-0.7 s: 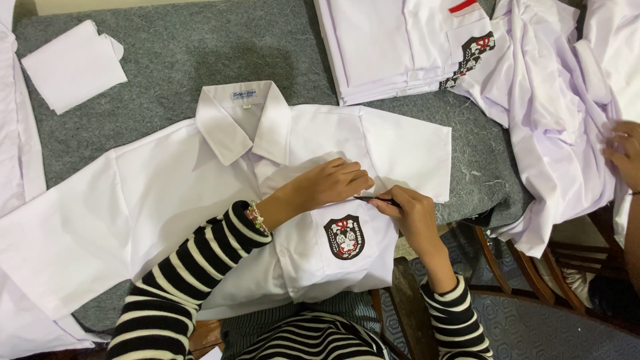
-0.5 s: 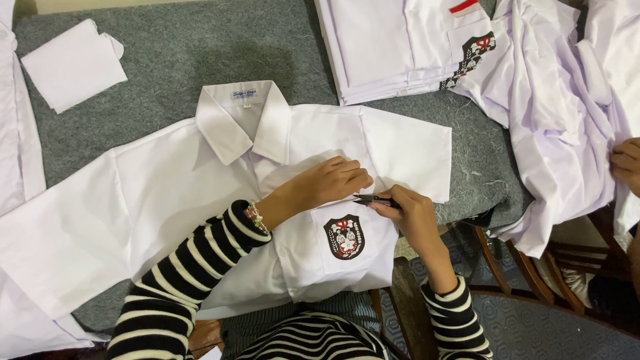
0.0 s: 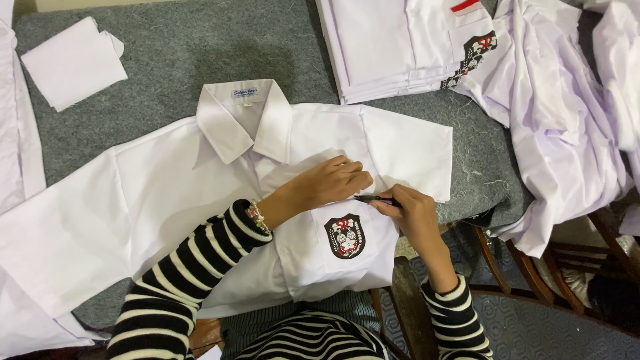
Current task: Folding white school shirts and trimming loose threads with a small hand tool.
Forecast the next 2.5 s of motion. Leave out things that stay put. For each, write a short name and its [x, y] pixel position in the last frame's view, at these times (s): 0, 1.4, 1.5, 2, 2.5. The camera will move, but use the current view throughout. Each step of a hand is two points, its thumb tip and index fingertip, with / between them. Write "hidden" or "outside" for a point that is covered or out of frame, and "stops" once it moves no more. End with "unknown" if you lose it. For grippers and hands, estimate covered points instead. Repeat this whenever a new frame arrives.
black and pink thread snips: [381, 200] [401, 196] [431, 187] [469, 152] [465, 151]
left hand: [361, 185]/[360, 185] [368, 184]/[361, 164] [361, 174]/[360, 162] [343, 158]/[347, 133] [343, 157]/[345, 127]
right hand: [371, 204]/[383, 199] [382, 194]/[381, 186] [419, 182]/[412, 173] [468, 159]/[481, 148] [381, 164]/[383, 136]

